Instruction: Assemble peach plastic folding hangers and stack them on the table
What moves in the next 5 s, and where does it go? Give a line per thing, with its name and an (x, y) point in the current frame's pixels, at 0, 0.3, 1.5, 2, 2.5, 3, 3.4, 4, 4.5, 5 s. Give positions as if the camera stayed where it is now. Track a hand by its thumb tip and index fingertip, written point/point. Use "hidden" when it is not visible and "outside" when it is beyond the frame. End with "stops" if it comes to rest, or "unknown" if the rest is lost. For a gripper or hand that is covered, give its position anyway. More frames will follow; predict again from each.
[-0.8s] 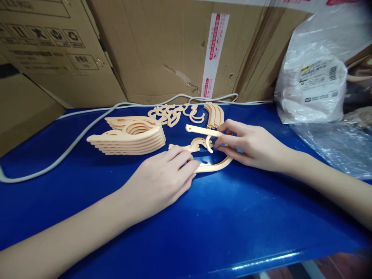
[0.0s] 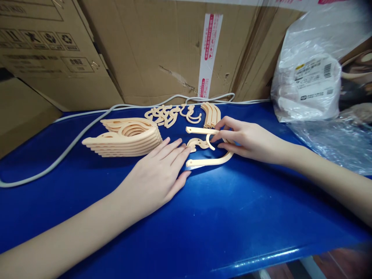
small curved peach hanger clip: (199, 144) (194, 150) (189, 156) (187, 160) (186, 154) (184, 150) (185, 154) (185, 165) (186, 168) (187, 169)
left hand: (190, 170)/(191, 148) (186, 167)/(185, 152) (183, 163)/(186, 151) (184, 166)/(188, 162) (181, 161)/(186, 157) (176, 157)/(181, 156) (187, 160)/(184, 161) (187, 169)/(187, 172) (193, 173)/(183, 174) (193, 172)/(178, 174)
right hand: (222, 145)/(213, 144) (224, 145)/(216, 146) (221, 142)/(218, 147) (217, 148)/(216, 151) (218, 159)/(223, 168) (206, 169)/(206, 165) (210, 172)/(207, 164) (209, 174)/(201, 166) (208, 173)/(204, 165) (205, 173)/(209, 169)

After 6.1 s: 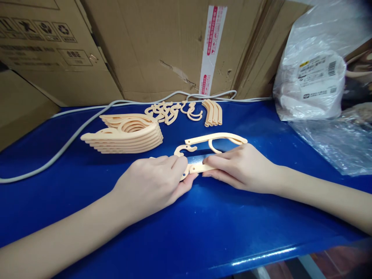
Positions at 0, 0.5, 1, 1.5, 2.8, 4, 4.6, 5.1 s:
peach folding hanger frame: (223, 150) (223, 151) (223, 151) (221, 151) (217, 143) (218, 158) (219, 155) (215, 155)
small curved peach hanger clip: (184, 174) (185, 175) (185, 175) (186, 176) (179, 166) (196, 155) (200, 156) (199, 161)
left hand: (192, 171)/(175, 178) (192, 173)/(176, 178) (193, 172)/(176, 179) (194, 174)/(176, 180) (182, 162)/(173, 167) (186, 189)/(196, 188) (185, 174)/(195, 174) (199, 186)/(191, 177)
right hand: (207, 173)/(210, 171) (207, 175)/(211, 172) (206, 173)/(209, 171) (208, 175)/(210, 171) (218, 136)/(222, 132) (214, 145)/(215, 146) (215, 140)/(213, 142) (219, 141)/(216, 142)

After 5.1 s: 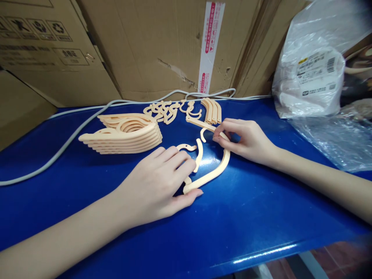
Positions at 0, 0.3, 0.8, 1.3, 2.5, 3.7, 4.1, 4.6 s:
peach folding hanger frame: (214, 153) (215, 153) (214, 153) (214, 152) (207, 163) (204, 183) (203, 182) (204, 180)
small curved peach hanger clip: (198, 160) (199, 161) (202, 162) (210, 166) (200, 168) (215, 173) (212, 198) (208, 196)
small curved peach hanger clip: (180, 146) (180, 146) (180, 146) (180, 146) (180, 146) (177, 148) (239, 123) (228, 148)
left hand: (199, 185)/(191, 176) (198, 184)/(191, 175) (198, 185)/(193, 176) (197, 182)/(196, 179) (192, 175)/(199, 169) (190, 199)/(200, 195) (179, 167)/(196, 171) (197, 167)/(196, 149)
right hand: (218, 139)/(216, 140) (216, 139)/(216, 139) (215, 138)/(216, 139) (214, 139)/(217, 140) (215, 157)/(208, 159) (194, 148)/(197, 146) (244, 101)/(241, 107) (218, 155)/(208, 148)

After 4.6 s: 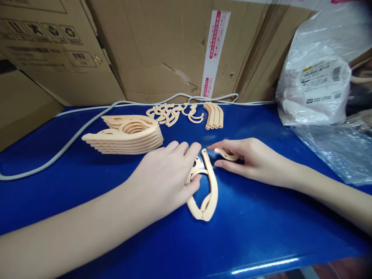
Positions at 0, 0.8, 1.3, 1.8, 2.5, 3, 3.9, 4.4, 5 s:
peach folding hanger frame: (202, 186) (184, 165) (183, 159) (182, 154) (182, 154) (181, 155) (181, 157) (181, 159) (184, 167)
small curved peach hanger clip: (228, 155) (230, 149) (220, 151) (220, 152) (224, 155) (221, 159) (223, 164) (223, 168) (229, 171)
left hand: (195, 172)/(196, 154) (188, 151)/(193, 146) (206, 175)/(202, 172) (204, 164)/(199, 164) (205, 164)/(202, 165) (204, 166)/(201, 168) (202, 169)/(201, 171) (203, 170)/(201, 171) (190, 163)/(197, 150)
right hand: (217, 161)/(208, 153) (224, 151)/(220, 153) (220, 153)/(215, 158) (218, 153)/(226, 167) (215, 161)/(212, 165) (218, 163)/(210, 156) (215, 166)/(210, 158) (214, 169)/(212, 163) (228, 179)/(221, 180)

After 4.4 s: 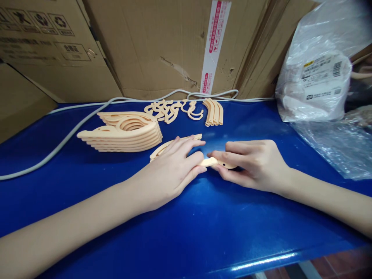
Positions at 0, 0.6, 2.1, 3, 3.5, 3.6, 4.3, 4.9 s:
peach folding hanger frame: (181, 156) (185, 164) (189, 164) (190, 163) (192, 167) (192, 167) (204, 163) (200, 155)
small curved peach hanger clip: hidden hidden hidden hidden hidden hidden (210, 157) (208, 144)
small curved peach hanger clip: (226, 164) (232, 167) (215, 172) (199, 167) (192, 175) (192, 175) (187, 163) (183, 162)
left hand: (205, 167)/(202, 168) (190, 159)/(198, 147) (189, 158)/(194, 144) (195, 166)/(198, 158) (182, 160)/(202, 161) (182, 160)/(201, 159) (191, 175)/(202, 148) (201, 176)/(198, 135)
right hand: (216, 165)/(213, 159) (230, 176)/(223, 177) (226, 189)/(200, 176) (214, 171)/(207, 171) (221, 160)/(206, 163) (222, 158)/(208, 159) (215, 195)/(199, 147) (216, 154)/(221, 157)

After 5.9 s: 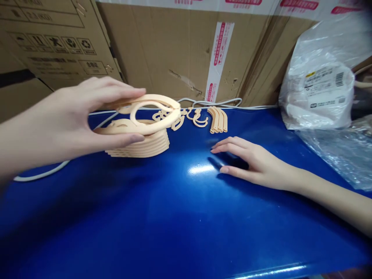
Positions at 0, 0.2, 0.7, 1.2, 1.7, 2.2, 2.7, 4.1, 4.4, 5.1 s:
peach folding hanger frame: (146, 115) (138, 120) (137, 125) stops
small curved peach hanger clip: (157, 105) (147, 113) (146, 120) (147, 121) hidden hidden hidden hidden hidden hidden
left hand: (140, 130)/(147, 92) (125, 130)/(135, 102) (128, 134)/(135, 112) (131, 140)/(135, 113) (116, 114)/(121, 100) (118, 124)/(118, 114) (120, 122)/(118, 113) unknown
right hand: (221, 172)/(211, 156) (219, 178)/(206, 154) stops

